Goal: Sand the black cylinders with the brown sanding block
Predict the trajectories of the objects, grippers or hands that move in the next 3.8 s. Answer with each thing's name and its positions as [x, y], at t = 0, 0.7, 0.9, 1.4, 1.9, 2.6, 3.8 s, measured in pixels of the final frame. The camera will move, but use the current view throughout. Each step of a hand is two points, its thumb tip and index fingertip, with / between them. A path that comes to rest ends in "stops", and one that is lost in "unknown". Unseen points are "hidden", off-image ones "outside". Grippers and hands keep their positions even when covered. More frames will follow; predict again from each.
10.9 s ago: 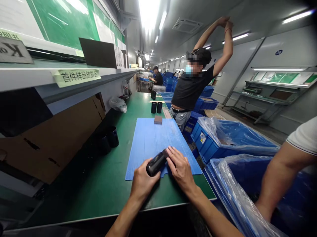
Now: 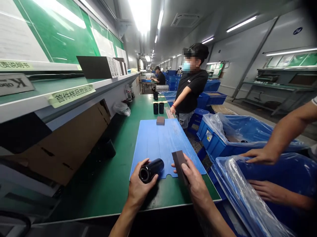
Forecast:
black cylinder: [152, 170] [153, 167] [155, 167] [156, 166] [155, 164] [151, 171] [151, 168]
brown sanding block: [181, 167] [175, 166] [171, 169] [167, 166] [165, 166] [181, 167] [157, 161]
left hand: [157, 174]/[150, 161] [162, 168]/[158, 160] [164, 168]/[160, 161] [162, 166]/[161, 161] [162, 165]/[161, 161] [159, 172]/[157, 161] [158, 168]/[159, 162]
right hand: [185, 164]/[181, 154] [176, 171]/[175, 153] [169, 176]/[163, 159] [162, 173]/[154, 158] [162, 173]/[154, 158] [180, 171]/[178, 156] [163, 179]/[154, 164]

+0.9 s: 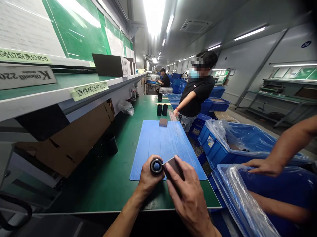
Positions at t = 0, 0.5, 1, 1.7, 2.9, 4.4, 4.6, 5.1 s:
brown sanding block: [174, 170] [170, 167] [168, 167] [183, 170] [160, 161] [159, 167] [166, 165] [180, 151]
right hand: [171, 177]/[167, 160] [164, 174]/[157, 158] [164, 173]/[157, 158] [182, 173]/[181, 158] [164, 179]/[157, 164] [164, 182]/[154, 174] [163, 181]/[153, 174] [180, 162]/[173, 152]

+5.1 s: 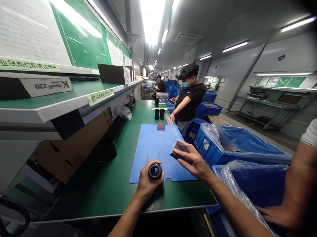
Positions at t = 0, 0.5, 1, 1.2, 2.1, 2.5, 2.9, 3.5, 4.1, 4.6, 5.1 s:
black cylinder: [155, 172] [150, 172] [155, 173] [149, 174] [153, 173] [155, 171] [153, 174] [152, 176] [152, 179] [151, 181] [154, 178]
brown sanding block: [179, 150] [177, 167] [170, 171] [156, 170] [156, 152] [173, 171] [169, 182] [170, 184] [164, 185] [160, 180] [170, 154]
left hand: [163, 172]/[161, 164] [156, 176]/[147, 167] [160, 180]/[155, 166] [155, 175]/[156, 168] [157, 178]/[155, 167] [159, 179]/[154, 167] [157, 180]/[151, 169] [158, 180]/[153, 167] [155, 180]/[156, 170] [154, 178]/[156, 170] [158, 182]/[156, 169]
right hand: [178, 161]/[172, 152] [178, 170]/[176, 159] [166, 180]/[162, 166] [155, 182]/[149, 169] [156, 160]/[154, 151] [171, 176]/[169, 163] [167, 184]/[166, 170] [175, 175]/[169, 165] [159, 189]/[152, 174] [157, 185]/[151, 171] [168, 158]/[166, 148]

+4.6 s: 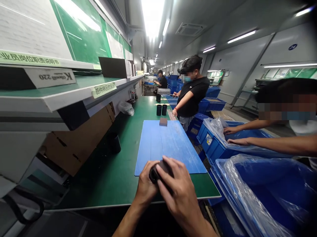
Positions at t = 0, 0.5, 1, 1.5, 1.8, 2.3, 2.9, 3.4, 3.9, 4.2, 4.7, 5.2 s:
brown sanding block: [165, 172] [174, 148] [162, 174] [155, 180] [160, 168] [162, 165] [165, 171] [159, 175] [152, 179] hidden hidden hidden
left hand: [159, 171]/[161, 164] [163, 175]/[160, 162] [159, 175]/[156, 164] [159, 176]/[157, 165] stops
right hand: [162, 177]/[156, 164] [172, 152]/[171, 143] [164, 184]/[160, 166] [161, 181]/[155, 167] [163, 180]/[156, 168] [162, 181]/[156, 167] [166, 182]/[164, 164] [164, 181]/[159, 167] [161, 178]/[157, 163] [162, 177]/[158, 162] stops

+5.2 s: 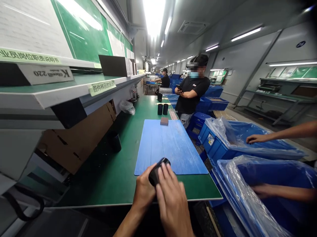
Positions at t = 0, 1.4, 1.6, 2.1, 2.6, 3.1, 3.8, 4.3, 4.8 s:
brown sanding block: hidden hidden [159, 156] [165, 154] [176, 152] [157, 182] [155, 181] [195, 149] [166, 158]
right hand: [162, 177]/[159, 160] [163, 175]/[159, 159] [163, 176]/[158, 161] [166, 173]/[161, 158] [176, 159]/[172, 150] [167, 185]/[163, 166] [165, 179]/[160, 164] [195, 151]/[192, 142] [167, 169]/[161, 156]

